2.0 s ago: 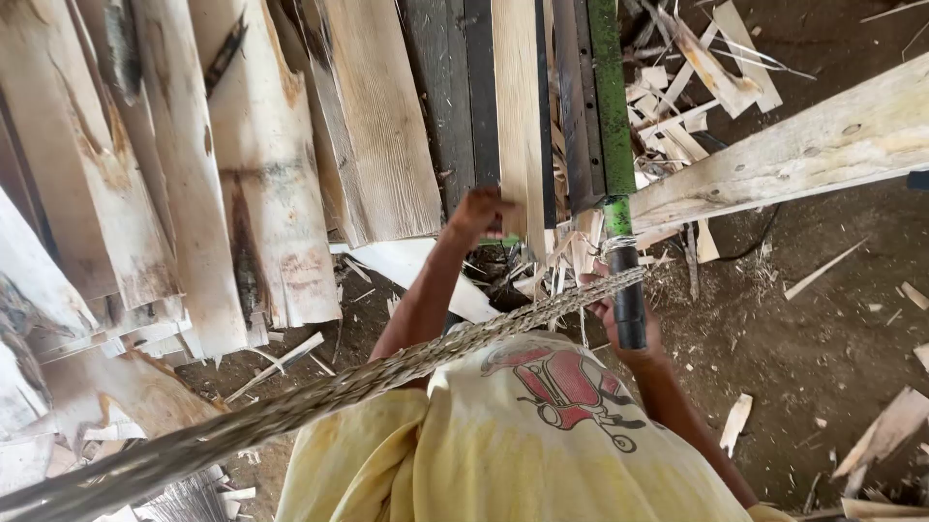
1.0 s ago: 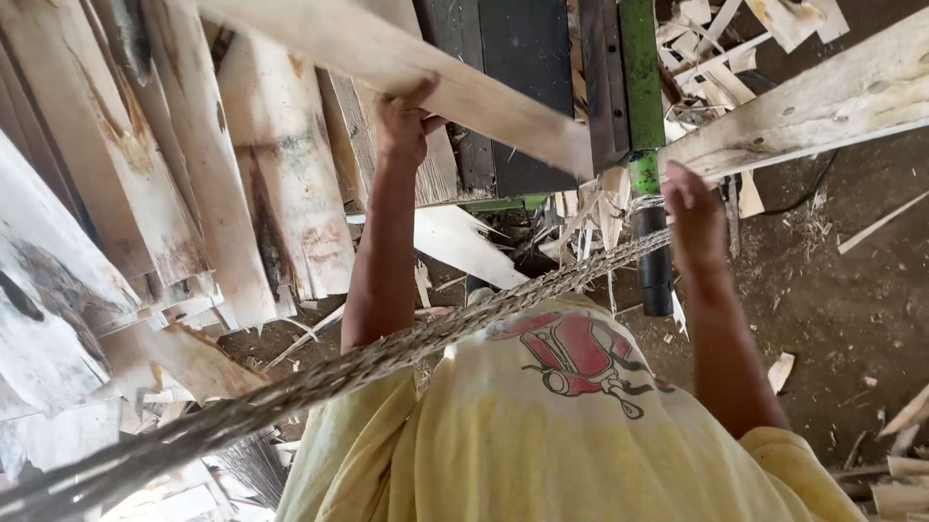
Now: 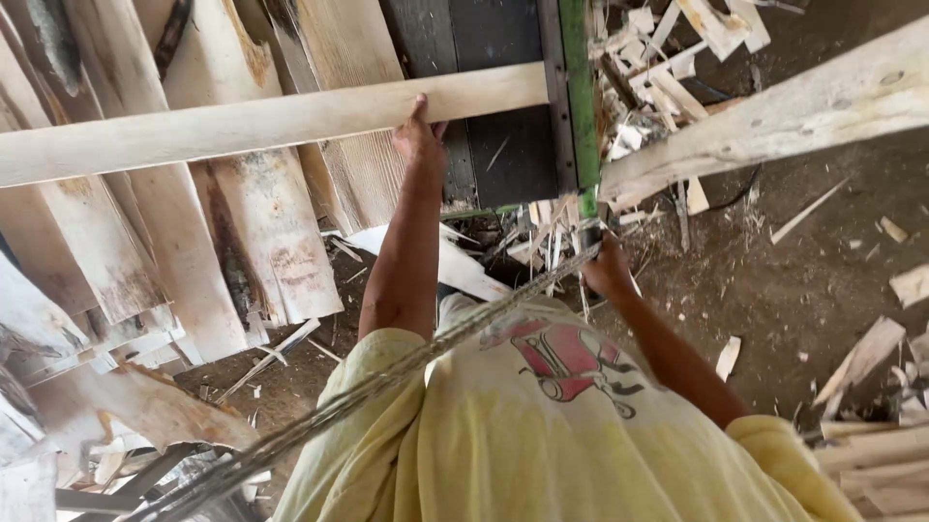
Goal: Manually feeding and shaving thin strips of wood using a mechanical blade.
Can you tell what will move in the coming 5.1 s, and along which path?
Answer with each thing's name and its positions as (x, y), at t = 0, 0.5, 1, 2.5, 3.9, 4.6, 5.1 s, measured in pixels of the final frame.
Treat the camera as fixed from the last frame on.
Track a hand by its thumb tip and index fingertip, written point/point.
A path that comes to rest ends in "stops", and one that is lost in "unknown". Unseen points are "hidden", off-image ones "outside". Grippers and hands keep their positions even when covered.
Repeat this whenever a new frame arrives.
green cutter blade lever with black handle: (575, 109) (564, 88) (592, 69) stops
pale straight wood strip: (290, 120) (226, 171) (256, 210) (35, 468) hidden hidden hidden
pale grained veneer sheet: (356, 65) (356, 65) (356, 65) (356, 65) (331, 39) (356, 47) (323, 45)
left hand: (424, 99)/(419, 104) (396, 163)/(395, 159) (353, 213)/(357, 207) (130, 462)/(116, 453) (346, 345)/(356, 320) (322, 267)/(310, 245) (382, 215)/(375, 189)
right hand: (580, 254)/(589, 238) (645, 245)/(622, 221) (512, 244)/(511, 236) (216, 410)/(210, 401) (383, 132)/(389, 122) (418, 94)/(424, 98) (496, 137)/(500, 126)

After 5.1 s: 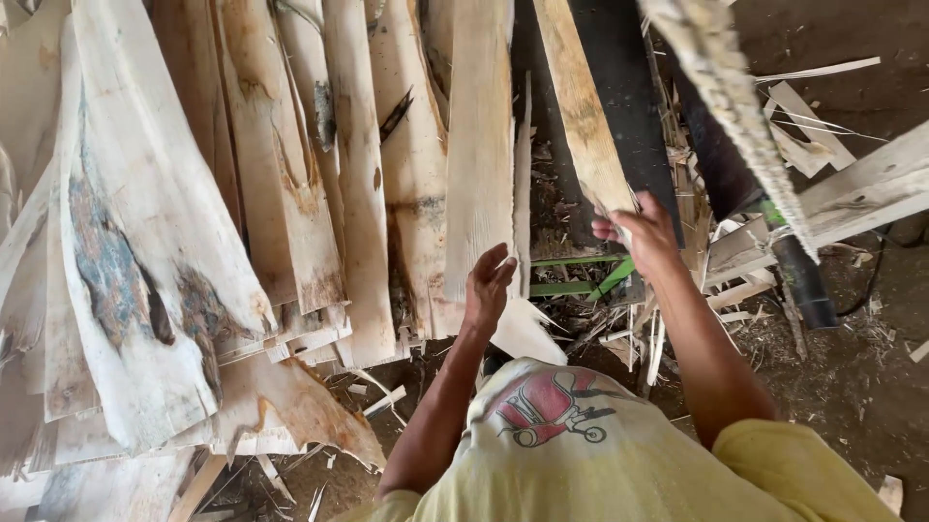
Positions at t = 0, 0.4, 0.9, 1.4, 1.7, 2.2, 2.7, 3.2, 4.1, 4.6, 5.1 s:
green cutter blade lever with black handle: (740, 152) (740, 152) (753, 153) (754, 150) (792, 128) (706, 156) (709, 98) stops
narrow tan wood strip with brown stain: (584, 109) (620, 140) (462, 123) (443, 172) (477, 176) (411, 176) (477, 210) (503, 233) (471, 280) (377, 340) (141, 446)
left hand: (513, 260)/(503, 245) (627, 157)/(639, 163) (558, 175)/(561, 175) (526, 171)/(521, 173) (529, 172)/(525, 179) (521, 181)/(520, 187) (546, 235)/(522, 240) (500, 209)/(473, 189) (407, 209)/(380, 174) (185, 348)/(150, 348) (83, 497)/(68, 505)
right hand: (617, 208)/(620, 201) (675, 333)/(671, 322) (788, 232)/(774, 230) (749, 265)/(755, 230) (793, 233)/(796, 189) (718, 271)/(721, 261) (654, 337)/(668, 345) (690, 400)/(677, 394) unknown

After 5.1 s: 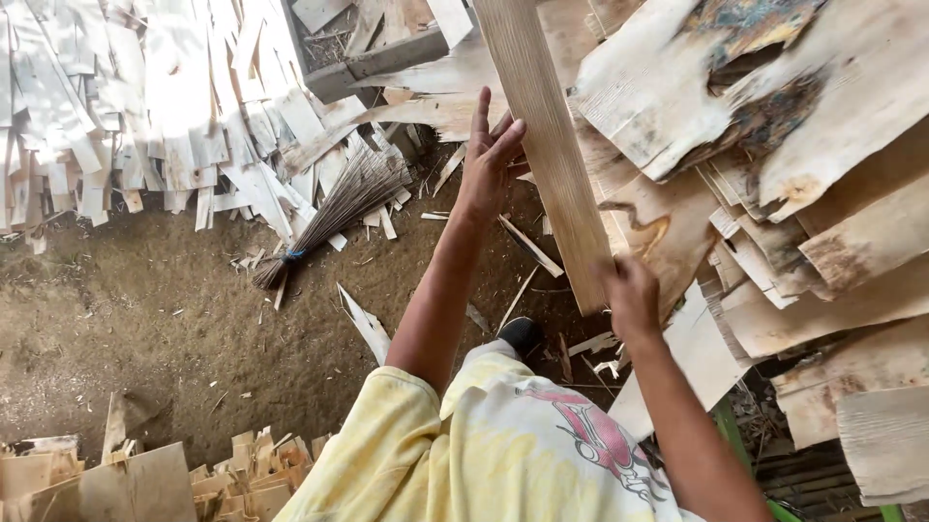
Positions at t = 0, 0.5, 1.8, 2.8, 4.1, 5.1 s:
pale grained veneer sheet: (885, 442) (885, 442) outside outside outside outside
left hand: (514, 125)/(481, 89) (508, 214)/(507, 206) (820, 395)/(838, 345) outside outside outside
right hand: (595, 264)/(605, 279) (542, 300)/(544, 284) (681, 514)/(680, 497) outside outside outside

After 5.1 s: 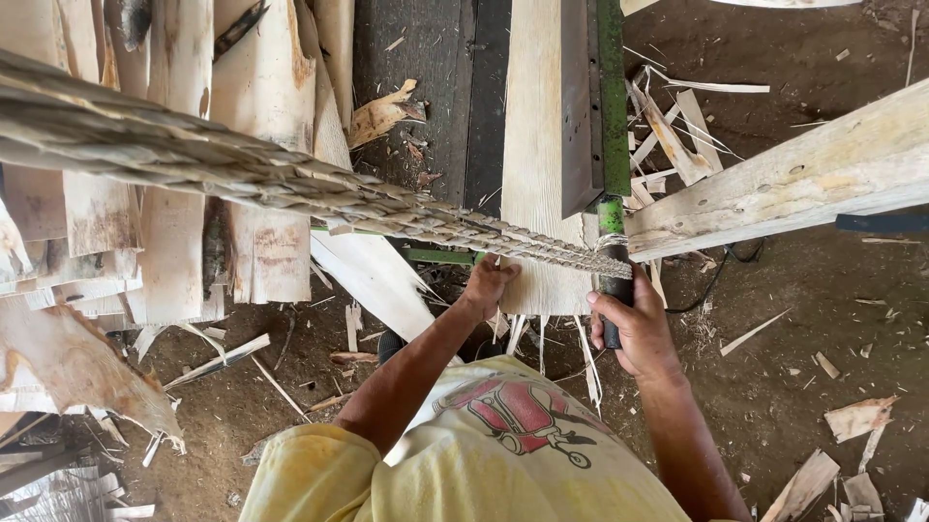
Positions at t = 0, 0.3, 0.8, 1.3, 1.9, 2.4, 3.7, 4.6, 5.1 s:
green cutter blade lever with black handle: (604, 130) (603, 133) (589, 141) (585, 147) (582, 162) (588, 169) (578, 125) (535, 142) (535, 142)
pale grained veneer sheet: (543, 152) (538, 158) (534, 156) (532, 144) (529, 151) (533, 157) (462, 159) (163, 77) (185, 74)
split ragged veneer piece: hidden hidden hidden hidden hidden hidden hidden (546, 228) (532, 163)
left hand: (518, 264)/(511, 261) (490, 251)/(508, 248) (520, 249)/(507, 225) (523, 217)/(512, 186) (518, 203)/(499, 160) (512, 203)/(504, 161) (455, 253)/(456, 239) (283, 250)/(247, 220) (382, 352)/(380, 350)
right hand: (591, 297)/(604, 253) (580, 300)/(599, 260) (558, 303)/(576, 273) (564, 303)/(582, 272) (556, 301)/(581, 271) (566, 303)/(591, 274) (572, 288)/(576, 265) (504, 291)/(500, 284) (512, 219)/(524, 224)

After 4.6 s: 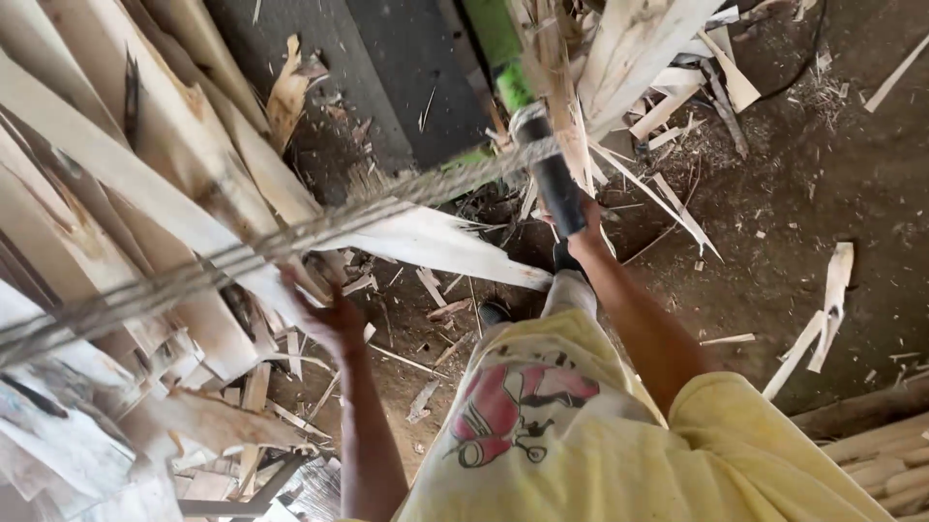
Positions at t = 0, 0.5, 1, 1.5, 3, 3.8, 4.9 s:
green cutter blade lever with black handle: (501, 58) (501, 58) (501, 58) (501, 58) outside outside outside
pale grained veneer sheet: (138, 186) (270, 290) stops
split ragged veneer piece: (566, 101) (521, 31) outside outside (477, 64) (505, 58) (514, 75)
left hand: (328, 272)/(284, 264) (467, 309)/(464, 308) (474, 281)/(476, 276) (485, 154)/(478, 132) (538, 224)/(527, 216) (546, 197)/(533, 199) (550, 256)/(566, 224)
right hand: (553, 193)/(546, 188) (531, 107)/(547, 105) (530, 24)/(533, 28) outside (623, 201)/(623, 147) (636, 195)/(630, 138) (632, 203)/(629, 151)

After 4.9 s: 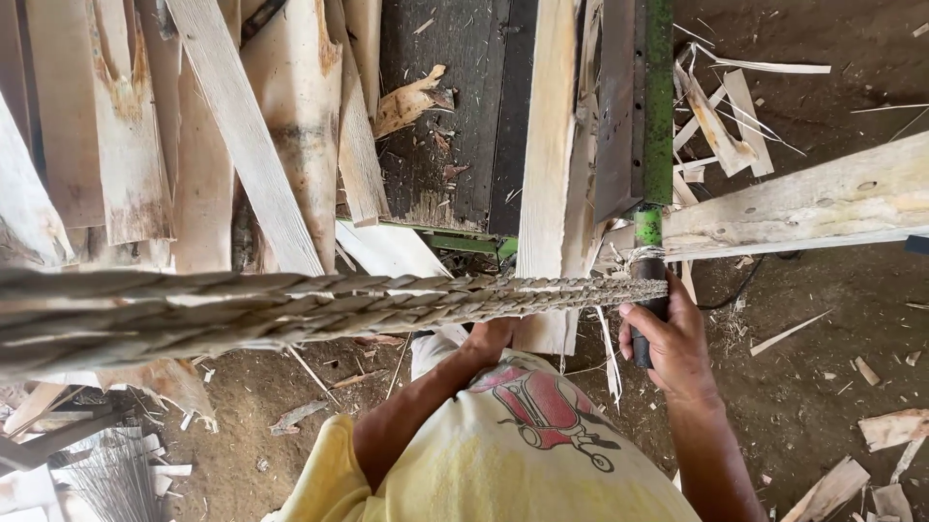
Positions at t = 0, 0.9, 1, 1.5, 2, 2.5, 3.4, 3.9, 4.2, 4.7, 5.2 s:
green cutter blade lever with black handle: (644, 130) (648, 131) (651, 127) (636, 142) (600, 150) (610, 153) (626, 172) (609, 171) (618, 144) (621, 114) (612, 121)
split ragged veneer piece: (555, 167) (562, 149) (561, 152) (563, 165) (556, 157) (560, 152) (562, 174) (555, 156) (539, 128) (493, 112) (244, 198)
left hand: (504, 326)/(531, 305) (539, 280)/(535, 259) (540, 276)/(533, 254) (542, 270)/(525, 244) (536, 259)/(527, 237) (542, 232)/(533, 210) (550, 225)/(533, 204) (548, 211)/(531, 191) (523, 208)/(524, 194) (487, 230)/(484, 215) (286, 258)/(253, 240)
right hand: (624, 307)/(636, 267) (629, 301)/(639, 264) (631, 300)/(639, 268) (615, 310)/(621, 277) (578, 311)/(598, 287) (589, 316)/(608, 291) (610, 312)/(638, 285) (580, 307)/(598, 290) (589, 310)/(610, 290) (610, 307)/(616, 288) (615, 296)/(613, 280)

